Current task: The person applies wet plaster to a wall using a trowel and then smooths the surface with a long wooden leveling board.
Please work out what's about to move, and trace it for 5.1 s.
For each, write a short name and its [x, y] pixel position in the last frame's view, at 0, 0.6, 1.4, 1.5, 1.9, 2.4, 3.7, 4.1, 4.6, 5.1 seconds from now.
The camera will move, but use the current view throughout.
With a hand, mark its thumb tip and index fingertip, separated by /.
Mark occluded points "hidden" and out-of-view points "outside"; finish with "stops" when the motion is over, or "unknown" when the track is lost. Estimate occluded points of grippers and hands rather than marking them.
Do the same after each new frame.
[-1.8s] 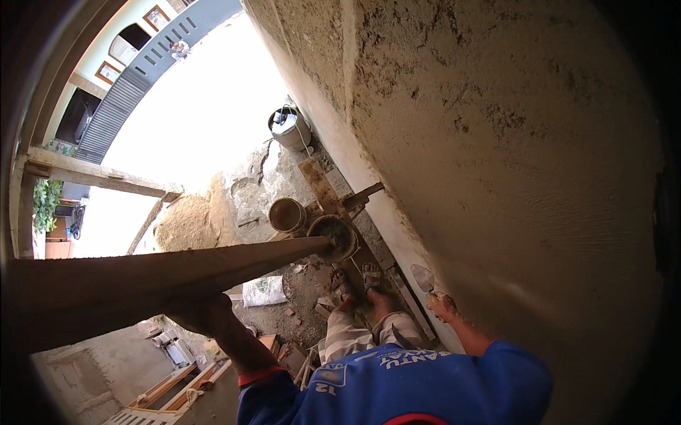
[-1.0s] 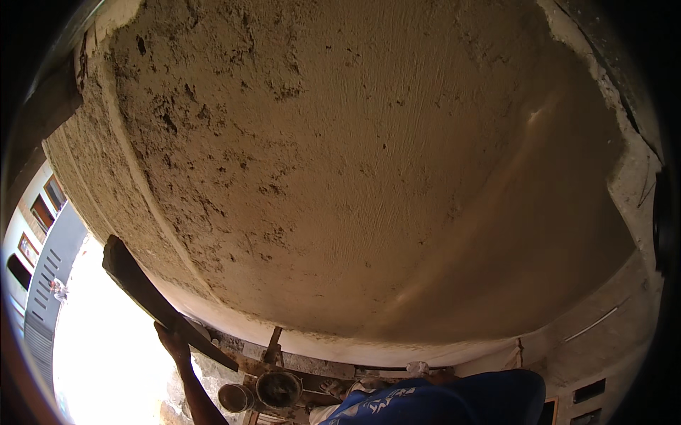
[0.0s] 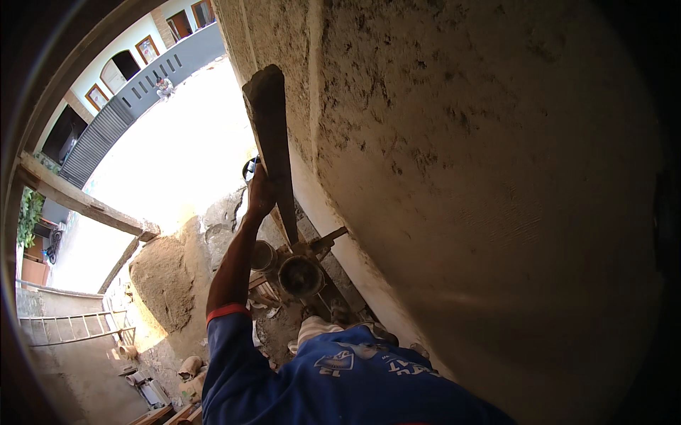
long wooden leveling board: [275, 154] [399, 189] [524, 404] [521, 405] [505, 411] [495, 409] [493, 399] [492, 390] [477, 384] [477, 384]
metal trowel with wooden handle: [419, 352] [420, 345] [378, 399] [376, 401] [357, 421] outside outside outside [386, 408] [426, 363]
left hand: [280, 178]/[273, 168] [357, 227]/[359, 212] [455, 384]/[465, 365] [453, 388]/[463, 370] [451, 399]/[458, 389] [448, 394]/[453, 382] [450, 393]/[457, 380] [452, 389]/[460, 376] [401, 335]/[404, 320] [264, 299]/[257, 300]
right hand: [428, 352]/[426, 351] [412, 353]/[412, 350] [398, 387]/[398, 385] [397, 389]/[398, 387] [353, 415]/[354, 413] [337, 424]/[335, 423] outside outside [402, 417]/[403, 413] [421, 365]/[422, 359]

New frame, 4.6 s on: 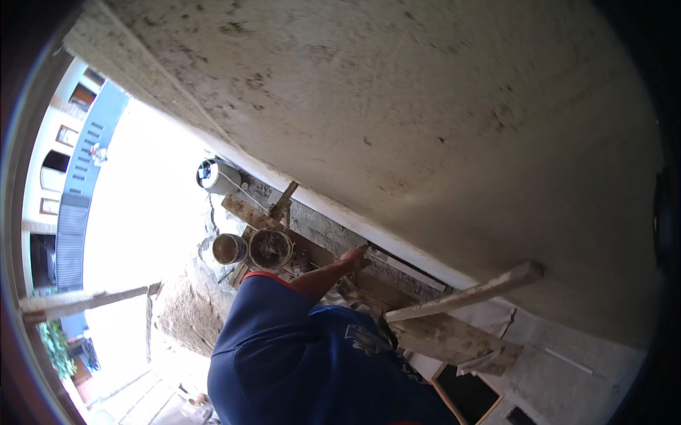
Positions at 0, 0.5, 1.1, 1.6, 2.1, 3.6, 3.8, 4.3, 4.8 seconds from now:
metal trowel with wooden handle: [394, 348] [413, 286] [375, 246] [341, 234] [274, 240] [299, 255] [301, 258] [324, 261] [322, 262]
small bucket of muddy water: [228, 249] [228, 249] [228, 249] [228, 249] [228, 249] [234, 270] [251, 276] [263, 269] [266, 266]
left hand: [375, 266]/[372, 248] [239, 289]/[235, 292] [258, 329]/[259, 333] [289, 350]/[291, 353] [277, 319]/[279, 322] [230, 286]/[219, 283] [247, 291]/[236, 286] [260, 278]/[255, 279] [262, 277]/[254, 277]
right hand: [418, 351]/[419, 346] [406, 290]/[407, 283] [386, 261]/[384, 247] [358, 249]/[356, 238] [291, 245]/[289, 241] [312, 266]/[311, 257] [313, 270]/[313, 260] [333, 276]/[336, 266] [332, 277]/[334, 268]

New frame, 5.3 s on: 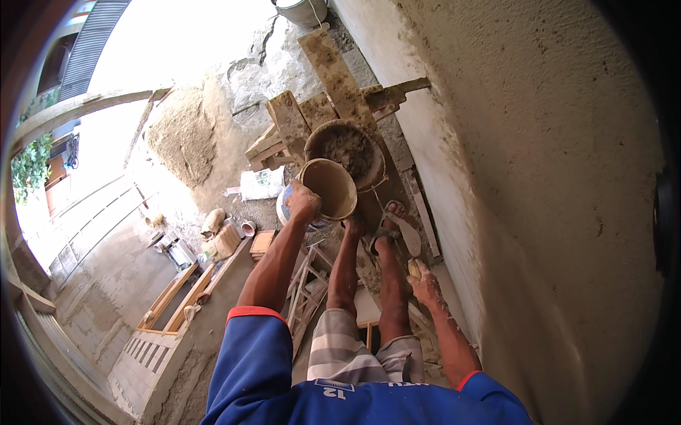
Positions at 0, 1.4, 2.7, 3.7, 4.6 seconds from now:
metal trowel with wooden handle: [411, 242] [410, 228] [355, 148] [353, 170] [359, 160]
small bucket of muddy water: [327, 189] [328, 183] [285, 224] [288, 226] [279, 229]
left hand: [315, 200]/[297, 187] [318, 202]/[299, 187] [291, 248]/[281, 238] [299, 251]/[288, 243] [293, 252]/[285, 247]
right hand: [410, 278]/[417, 262] [411, 268]/[419, 248] [374, 164]/[371, 157] [363, 189]/[365, 178] [367, 164]/[371, 163]

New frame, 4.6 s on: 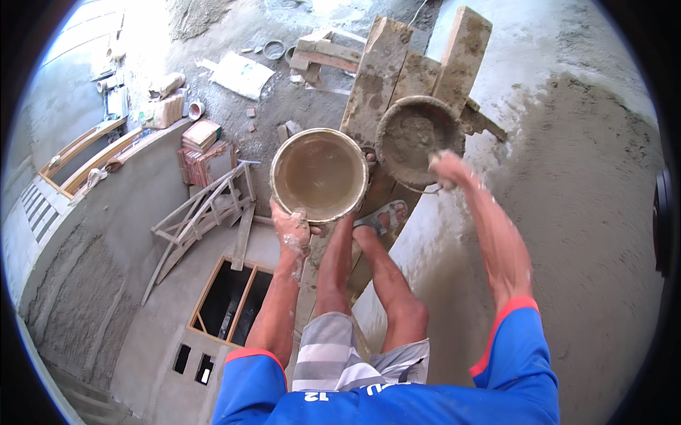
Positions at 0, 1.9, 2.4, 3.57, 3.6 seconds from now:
metal trowel with wooden handle: [432, 157] [443, 140] [473, 129] [462, 166] [460, 162]
small bucket of muddy water: [319, 175] [411, 51] [410, 51] stops
left hand: [304, 208]/[292, 191] [393, 60]/[395, 46] [386, 47]/[380, 47] [392, 146]/[394, 149] [392, 142]/[394, 146]
right hand: [440, 170]/[439, 169] [426, 172]/[436, 165] [493, 175]/[490, 157] [434, 187]/[436, 184] [430, 184]/[434, 181]

